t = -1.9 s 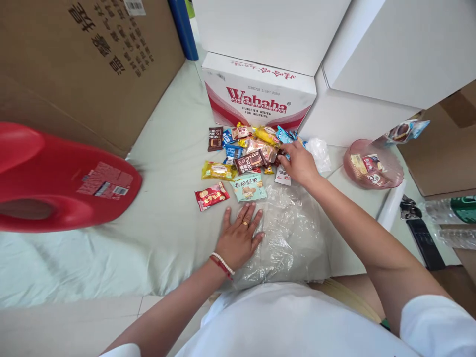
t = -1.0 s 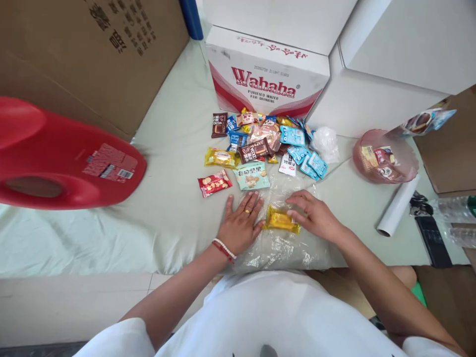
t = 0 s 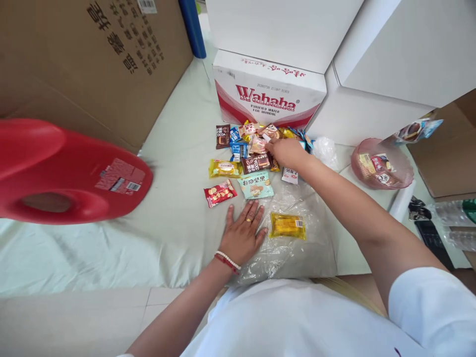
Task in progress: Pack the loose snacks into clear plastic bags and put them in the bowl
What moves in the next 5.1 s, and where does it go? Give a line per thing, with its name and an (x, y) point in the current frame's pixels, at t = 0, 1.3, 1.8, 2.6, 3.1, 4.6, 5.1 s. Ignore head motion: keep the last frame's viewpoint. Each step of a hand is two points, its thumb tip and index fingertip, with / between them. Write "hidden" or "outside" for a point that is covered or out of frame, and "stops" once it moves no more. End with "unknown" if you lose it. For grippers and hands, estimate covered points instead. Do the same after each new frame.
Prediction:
pink snack packet: (261, 144) (285, 225) (292, 219) (292, 219) (289, 215) (293, 232) (292, 235)
clear plastic bag: (290, 236) (286, 239) (284, 235) (281, 219) (279, 217) (290, 229) (289, 230)
left hand: (266, 228)/(265, 207) (260, 227)/(263, 207) (245, 228)/(254, 215) (243, 219)/(240, 227) (238, 218)/(232, 212) (281, 243)/(289, 235) (276, 229)/(276, 219)
right hand: (274, 151)/(269, 150) (290, 235)/(281, 226) (318, 259)/(309, 259) (311, 212)/(312, 216) (293, 214)/(289, 202) (292, 220)/(292, 229) (292, 223)/(285, 227)

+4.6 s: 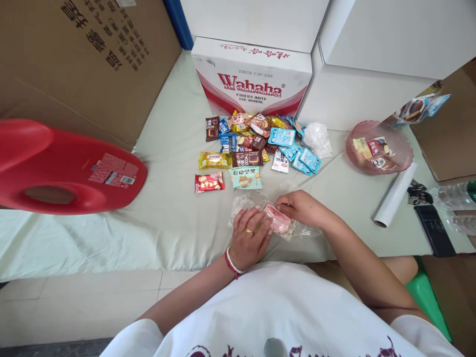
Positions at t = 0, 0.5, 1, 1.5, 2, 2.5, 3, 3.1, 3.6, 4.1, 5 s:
pink snack packet: (277, 219) (277, 222) (277, 225) (272, 224) (277, 221) (279, 221) (271, 218) (271, 218) (269, 215) (274, 215) (263, 215)
clear plastic bag: (275, 216) (276, 218) (277, 218) (276, 204) (275, 211) (275, 215) (270, 216) (269, 218) (278, 215) (283, 217) (262, 215)
left hand: (267, 229)/(273, 221) (263, 217)/(263, 207) (265, 213)/(265, 215) (262, 206)/(263, 200) (268, 229)/(278, 219) (268, 228)/(276, 219) (253, 234)/(260, 233) (231, 223)/(236, 217) (267, 226)/(269, 229) (278, 234)/(285, 223) (267, 214)/(258, 209)
right hand: (278, 208)/(279, 216) (278, 211)/(272, 215) (277, 212)/(267, 205) (277, 222)/(267, 221) (282, 197)/(274, 196) (279, 199)/(277, 201) (286, 234)/(261, 228) (285, 234)/(261, 228) (274, 233)/(260, 228) (303, 217)/(304, 216) (274, 211)/(270, 204)

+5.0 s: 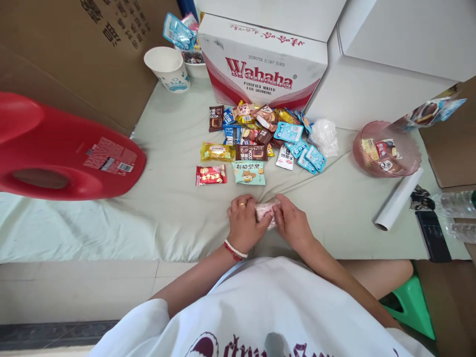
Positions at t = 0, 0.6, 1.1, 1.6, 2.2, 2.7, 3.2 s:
yellow snack packet: hidden (274, 201) (404, 139) (373, 141) (378, 143) stops
clear plastic bag: (266, 212) (274, 202) (404, 139) (373, 141) (377, 144) stops
white paper cup: (168, 69) (168, 69) (168, 69) (168, 69) (168, 69) (153, 57) (188, 91)
left hand: (269, 212)/(260, 205) (282, 230)/(286, 211) (246, 224)/(241, 209) (241, 224)/(239, 216) (223, 218)/(228, 217) (179, 91)/(172, 68) (195, 120)/(204, 121)
right hand: (277, 209)/(272, 201) (279, 213)/(273, 205) (405, 139)/(413, 139) (388, 130)/(389, 139) (364, 171)/(369, 162) unknown

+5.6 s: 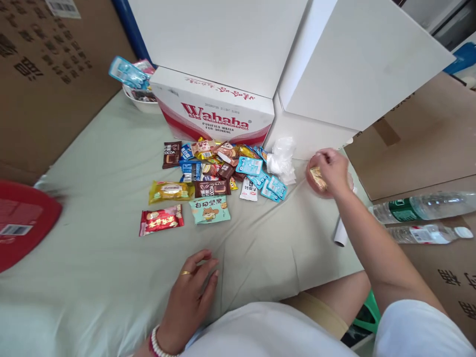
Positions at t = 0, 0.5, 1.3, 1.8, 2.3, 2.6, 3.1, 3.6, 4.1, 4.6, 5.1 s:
clear plastic bag: hidden (280, 163) (252, 239) (263, 249) (247, 245) (244, 246) (239, 233) (246, 235) (246, 254) (255, 248) (253, 243)
left hand: (213, 271)/(219, 263) (196, 280)/(204, 275) (235, 225)/(235, 223) (242, 257)/(238, 269) (244, 238)/(241, 239) (238, 229)/(236, 232) (232, 223)/(229, 227) (241, 232)/(241, 220) (236, 248)/(233, 236) (252, 266)/(238, 264) (228, 275)/(253, 260)
right hand: (323, 152)/(318, 152) (277, 166)/(277, 168) (269, 232)/(273, 240) (287, 224)/(288, 229) (265, 222)/(268, 227) (268, 220)/(261, 220) (265, 229)/(263, 229) (250, 236)/(247, 238) (270, 239)/(266, 240) (285, 232)/(274, 227) (267, 230)/(268, 230)

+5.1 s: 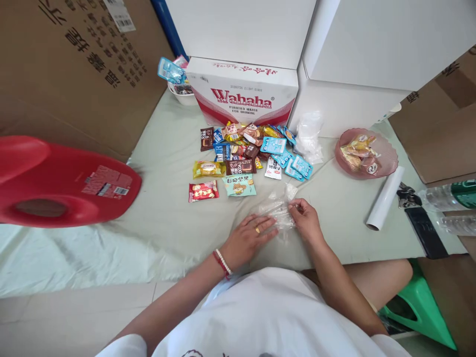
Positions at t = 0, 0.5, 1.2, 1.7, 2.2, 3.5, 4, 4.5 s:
clear plastic bag: (277, 216) (277, 235) (283, 230) (278, 231) (280, 222) (280, 222) (280, 231) (279, 229)
light blue snack packet: (300, 167) (300, 167) (300, 167) (300, 167) (300, 167) (300, 167) (300, 167) (306, 155)
left hand: (254, 239)/(277, 230) (263, 232)/(278, 213) (272, 225)/(281, 227) (287, 202)/(283, 206) (247, 198)/(242, 203) (246, 227)/(251, 226) (262, 231)/(264, 213) (262, 235)/(264, 216)
right hand: (289, 205)/(291, 206) (281, 207)/(282, 203) (300, 204)/(298, 203) (292, 215)/(286, 207) (312, 204)/(316, 205) (274, 226)/(263, 217) (278, 215)/(273, 211) (307, 160)/(306, 156)

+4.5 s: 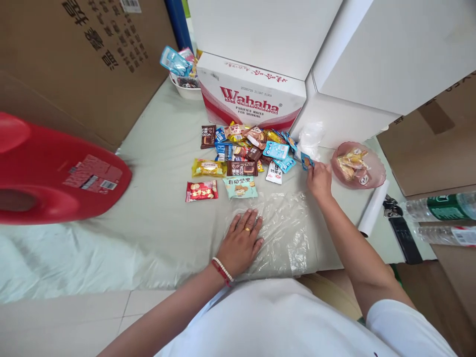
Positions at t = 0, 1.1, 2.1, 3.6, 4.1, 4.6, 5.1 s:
clear plastic bag: (279, 233) (278, 234) (270, 237) (261, 222) (255, 224) (250, 230) (274, 223)
light blue snack packet: (307, 162) (295, 173) (265, 225) (262, 225) (261, 223) (261, 227) (269, 224)
left hand: (261, 239)/(263, 219) (261, 239)/(263, 220) (244, 230)/(250, 211) (242, 246)/(259, 237) (258, 238)/(270, 228) (209, 229)/(212, 227) (262, 226)/(263, 228)
right hand: (308, 166)/(306, 163) (299, 179)/(295, 173) (271, 231)/(259, 227) (269, 199)/(265, 187) (272, 223)/(274, 229) (269, 234)/(266, 239) (273, 234)/(265, 236)

